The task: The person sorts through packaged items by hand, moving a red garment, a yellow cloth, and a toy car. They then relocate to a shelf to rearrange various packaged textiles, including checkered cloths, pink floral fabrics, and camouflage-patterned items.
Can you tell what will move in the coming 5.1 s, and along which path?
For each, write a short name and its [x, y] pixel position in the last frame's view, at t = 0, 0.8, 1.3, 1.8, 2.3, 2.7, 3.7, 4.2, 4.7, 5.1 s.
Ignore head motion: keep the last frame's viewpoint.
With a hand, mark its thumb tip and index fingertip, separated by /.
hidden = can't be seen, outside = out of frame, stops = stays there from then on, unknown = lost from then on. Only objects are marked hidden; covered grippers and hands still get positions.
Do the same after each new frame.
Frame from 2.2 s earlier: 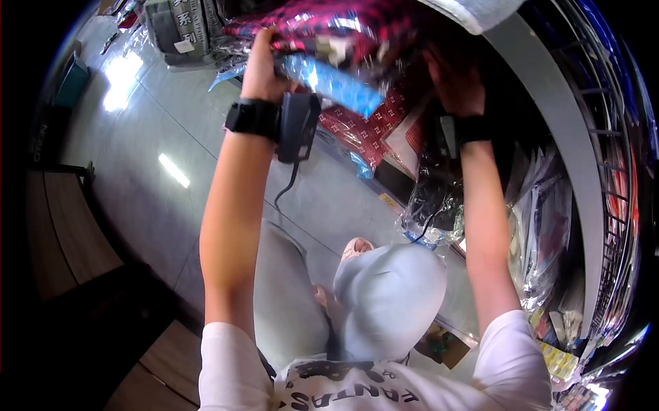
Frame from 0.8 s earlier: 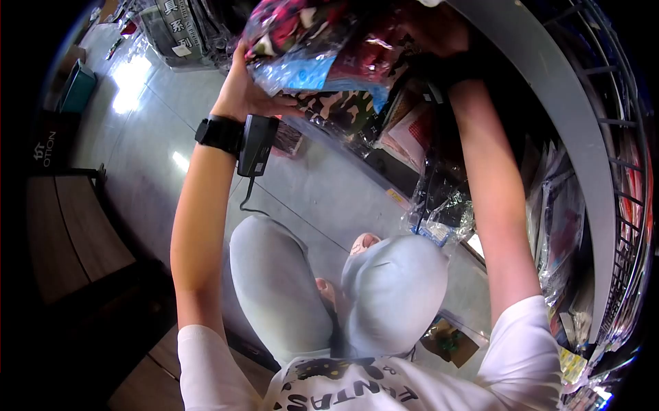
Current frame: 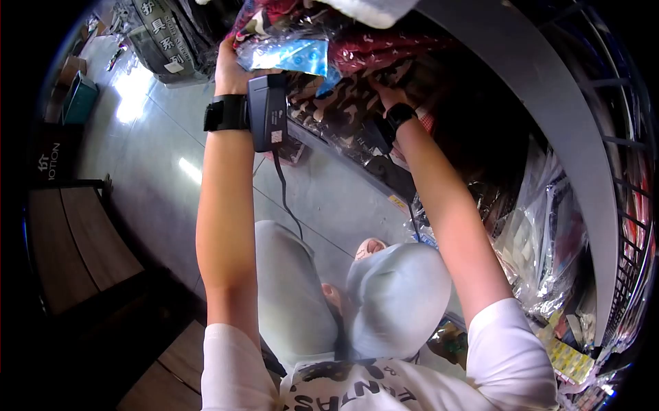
stack of packaged cloths with pink-black checkered top: [288, 31] [294, 45] [275, 46] [271, 50] [275, 47] [290, 57] [321, 86] [311, 79] stops
dark red monogram packaged cloth: [376, 49] [375, 66] [335, 53] [347, 55] [363, 60] [365, 73] hidden hidden hidden hidden
camouflage packaged cloth: [345, 108] [392, 97] [365, 85] [378, 87] [374, 92] [380, 111] [396, 132] stops
gray cloth in clear packet: hidden hidden hidden hidden hidden [443, 182] [451, 140] [435, 152] [455, 159] [445, 155]
left hand: [234, 31]/[259, 27] [245, 43]/[279, 48] [235, 48]/[267, 48] [245, 41]/[267, 31] [250, 51]/[259, 45] [247, 50]/[268, 41] [279, 115]/[283, 119] [259, 145]/[254, 142] [248, 157]/[240, 147] [262, 152]/[248, 138]
right hand: [367, 78]/[375, 77] [422, 68]/[414, 57] [417, 56]/[407, 33] [373, 76]/[378, 64] [384, 71]/[390, 61] [486, 121]/[493, 107] [407, 123]/[415, 113] [456, 156]/[486, 141] [483, 148]/[510, 134] [473, 146]/[502, 132]

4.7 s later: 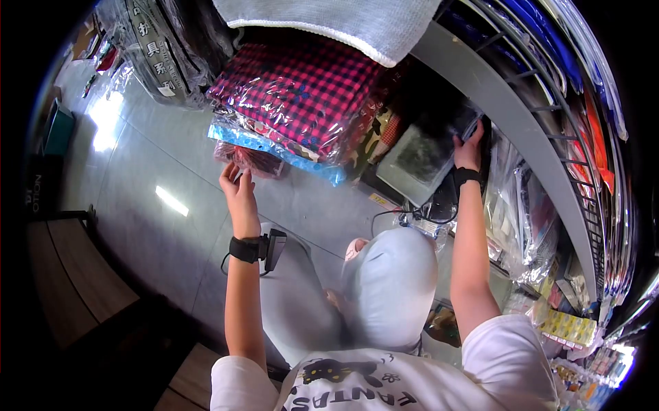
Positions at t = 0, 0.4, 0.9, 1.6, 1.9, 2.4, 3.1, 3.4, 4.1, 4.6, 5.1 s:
gray cloth in clear packet: [427, 154] [418, 152] [432, 149] [336, 96] [305, 74] [253, 85] stops
black garment in clear bag with blue label: [435, 183] [435, 183] [435, 183] [435, 183] [435, 183] [435, 183] [434, 174] [438, 169] [443, 139] [375, 115] [325, 101]
left hand: [245, 169]/[234, 162] [258, 164]/[242, 153] [366, 125]/[361, 93] [299, 92]/[288, 85] [275, 64]/[262, 57] [281, 91]/[275, 72] [411, 171]/[405, 153] [414, 180]/[414, 157] [427, 124]/[432, 97] [332, 54]/[333, 39] [287, 12]/[281, 1]
right hand: [452, 140]/[475, 125] [443, 140]/[467, 124] [466, 143]/[478, 123] [369, 63]/[379, 51] [434, 141]/[446, 125] [432, 183]/[433, 177] [440, 182]/[469, 178] [439, 178]/[451, 174] [465, 143]/[476, 121] [422, 90]/[418, 79] [388, 71]/[396, 60]

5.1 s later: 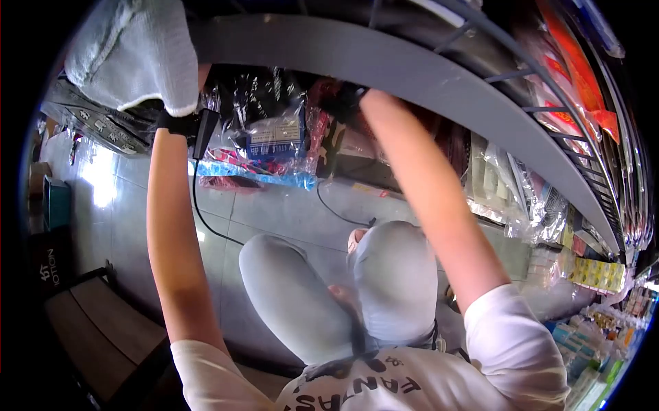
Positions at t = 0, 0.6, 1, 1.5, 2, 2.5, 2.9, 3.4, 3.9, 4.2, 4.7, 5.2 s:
red gingham packaged cloth: hidden [386, 113] [425, 103] [437, 95] [406, 110] [388, 120] [405, 150] stops
tan checked packaged cloth: hidden hidden [361, 129] [372, 120] [377, 140] hidden hidden hidden hidden hidden hidden hidden
checkered cloth packets with blue barcode label: hidden hidden hidden hidden hidden hidden [523, 178] [523, 178] [512, 175] [501, 178] [489, 174] [421, 147]
left hand: [201, 41]/[195, 32] [216, 97]/[203, 80] [358, 189]/[359, 176] [366, 147]/[367, 132] [376, 173]/[379, 155] [377, 175]/[392, 150] [368, 160]/[389, 146] [411, 153]/[411, 135] [491, 124]/[486, 128] [487, 154]/[486, 139] [457, 132]/[458, 121] [389, 116]/[389, 105]
right hand: [321, 58]/[331, 43] [395, 162]/[387, 133] [449, 130]/[456, 120] [460, 126]/[469, 121] [434, 142]/[433, 128] [419, 197]/[421, 182] [473, 238]/[468, 232] [559, 223]/[551, 221] [530, 201]/[545, 191] [526, 208]/[544, 191] [540, 239]/[542, 235] [538, 212]/[540, 209]

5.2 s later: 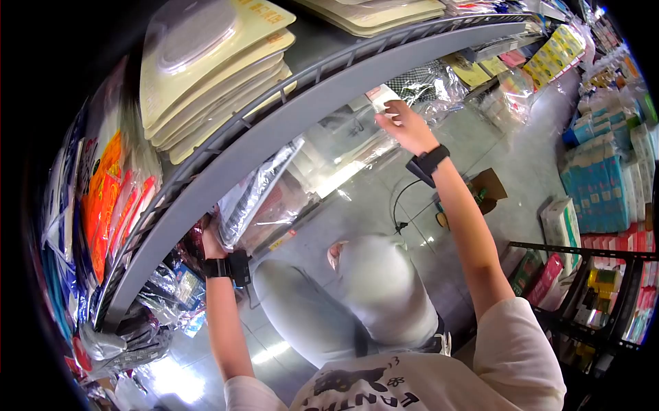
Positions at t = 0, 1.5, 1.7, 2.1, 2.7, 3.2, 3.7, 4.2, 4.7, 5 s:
checkered cloth packets with blue barcode label: [257, 193] [268, 213] [259, 223] [208, 263] [396, 97] hidden hidden hidden hidden hidden
clear packet with gray printed contents: [345, 134] [328, 172] [298, 197] [244, 231] [438, 79] [417, 101] stops
white packaged cloth with pink edge: hidden hidden hidden hidden [308, 153] [308, 153] [327, 159] [295, 187] [266, 212] hidden
white packaged cloth marked 20: hidden hidden hidden hidden hidden hidden hidden [357, 130] [325, 151] [262, 217]
left hand: [214, 210]/[213, 199] [247, 225]/[237, 204] [234, 234]/[222, 209] [188, 271]/[171, 248] [364, 80]/[364, 81] [365, 96]/[358, 92] [281, 149]/[278, 144] [240, 195]/[233, 183] [226, 220]/[213, 213] [211, 215]/[208, 213]
right hand: [378, 119]/[390, 106] [368, 177]/[364, 158] [357, 182]/[352, 162] [297, 198]/[286, 173] [453, 62]/[449, 51] [432, 74]/[429, 56] [350, 153]/[325, 132] [303, 226]/[282, 212] [342, 137]/[322, 124] [276, 214]/[250, 203]

